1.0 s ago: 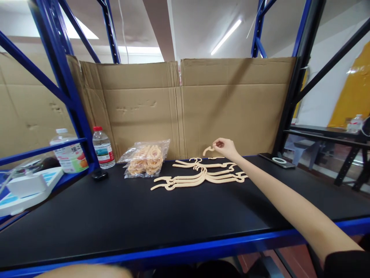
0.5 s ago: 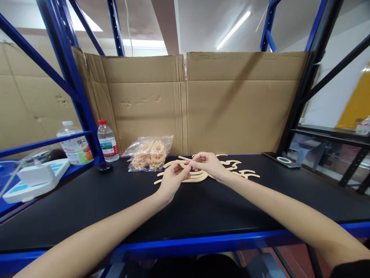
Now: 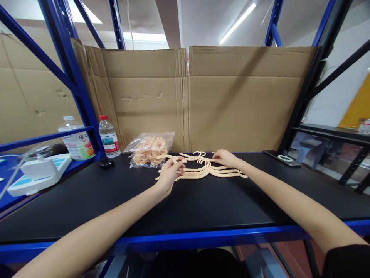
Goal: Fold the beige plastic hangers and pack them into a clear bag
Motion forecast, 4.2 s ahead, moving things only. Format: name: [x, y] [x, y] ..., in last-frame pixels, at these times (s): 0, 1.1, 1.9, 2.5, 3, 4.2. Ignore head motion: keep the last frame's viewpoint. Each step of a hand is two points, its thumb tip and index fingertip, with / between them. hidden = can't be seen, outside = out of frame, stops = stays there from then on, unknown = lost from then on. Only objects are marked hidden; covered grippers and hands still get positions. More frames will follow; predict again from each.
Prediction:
beige hanger end piece: [169, 158] [160, 159] [168, 161] [167, 161] [164, 162] [156, 164]
left hand: [186, 161]/[184, 160] [178, 164]/[176, 165] [180, 169]/[178, 169] [180, 169]/[176, 169] [178, 171]/[172, 169] [175, 166]/[170, 166]
right hand: [216, 159]/[214, 160] [221, 159]/[220, 159] [223, 158]/[223, 158] [223, 158]/[222, 157] [221, 160]/[221, 161] [219, 161]/[216, 162]

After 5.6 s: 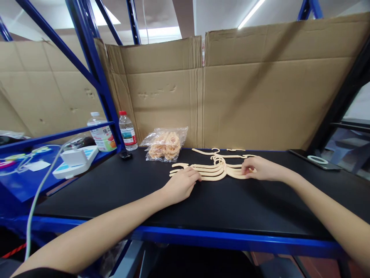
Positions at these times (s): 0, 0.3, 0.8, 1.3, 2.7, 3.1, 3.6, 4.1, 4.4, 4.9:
beige folding hanger: [214, 153] [214, 153] [214, 153] [214, 153] [214, 153] [214, 153] [214, 153] [216, 153] [217, 148] [222, 152]
beige hanger end piece: [236, 150] [236, 150] [236, 150] [236, 150] [207, 160] [186, 166] [187, 167] [188, 167] [189, 168] [186, 163]
left hand: [194, 181]/[201, 183] [195, 184]/[202, 183] [197, 186]/[206, 181] [200, 187]/[207, 178] [200, 172]/[198, 161] [200, 170]/[198, 171] [201, 175]/[197, 171] [199, 172]/[197, 169] [199, 173]/[198, 170] [192, 159]/[187, 163]
right hand: [247, 175]/[246, 177] [235, 174]/[229, 167] [229, 177]/[226, 165] [234, 157]/[228, 155] [223, 152]/[224, 149] [220, 155]/[217, 154] [226, 154]/[225, 155] [222, 156]/[223, 158] [223, 152]/[224, 153] [232, 155]/[228, 154]

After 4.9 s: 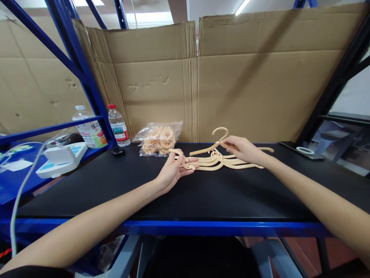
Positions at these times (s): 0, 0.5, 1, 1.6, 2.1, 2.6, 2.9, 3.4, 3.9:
beige folding hanger: [217, 144] [226, 148] [230, 148] [230, 153] [232, 156] [232, 159] [230, 161] [225, 163] [226, 164]
beige hanger end piece: [181, 157] [176, 155] [176, 151] [178, 149] [183, 152] [185, 151] [184, 151] [181, 152] [174, 152]
left hand: [187, 153]/[183, 157] [191, 162]/[188, 156] [189, 156]/[187, 158] [194, 161]/[191, 160] [194, 161]/[193, 162] [194, 164]/[193, 163] [194, 168]/[190, 165] [193, 167]/[186, 165] [192, 164]/[185, 163]
right hand: [227, 148]/[223, 147] [227, 153]/[228, 159] [231, 152]/[227, 156] [229, 157]/[232, 164] [228, 162]/[225, 160] [230, 160]/[226, 161] [229, 163]/[225, 165] [225, 165]/[219, 164] [222, 165]/[228, 175]

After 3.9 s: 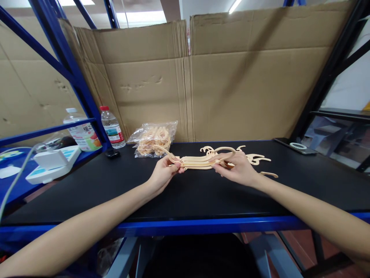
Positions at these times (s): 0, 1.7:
left hand: [186, 164]/[178, 163] [184, 170]/[189, 168]
right hand: [214, 164]/[221, 174] [222, 169]/[216, 158]

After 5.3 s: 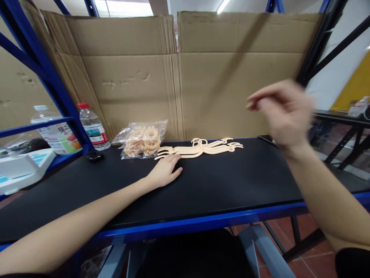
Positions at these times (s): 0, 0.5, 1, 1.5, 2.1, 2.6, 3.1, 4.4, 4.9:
beige folding hanger: [203, 152] [203, 152] [202, 152] [202, 152] [203, 152] [206, 141] [201, 144] [194, 157] [194, 163]
left hand: [182, 168]/[183, 158] [181, 167]/[185, 161] [174, 170]/[188, 168] [177, 173]/[188, 169] [179, 173]/[189, 168] [180, 166]/[176, 166] [179, 159]/[170, 150] [174, 154]/[172, 148] [173, 153]/[168, 143]
right hand: [251, 106]/[241, 105] [225, 152]/[220, 152] [227, 149]/[222, 149] [236, 144]/[228, 147] [226, 154]/[223, 153] [228, 147]/[232, 148] [225, 153]/[229, 153] [222, 153]/[217, 154] [217, 156]/[214, 152]

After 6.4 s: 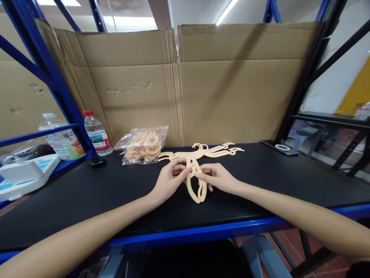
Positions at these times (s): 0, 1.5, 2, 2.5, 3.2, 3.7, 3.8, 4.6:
beige folding hanger: [197, 184] [193, 177] [191, 179] [190, 178] [190, 178] [189, 178] stops
left hand: [191, 169]/[190, 162] [184, 178]/[189, 166] [181, 180]/[194, 172] [181, 180]/[193, 172] [177, 180]/[191, 171] [180, 178]/[190, 173] [179, 177]/[189, 172] [168, 173]/[178, 168]
right hand: [197, 175]/[195, 179] [204, 177]/[194, 169] [202, 183]/[191, 176] [203, 183]/[192, 175] [203, 183]/[194, 175] [203, 183]/[193, 178] [203, 183]/[193, 179] [223, 156]/[218, 155]

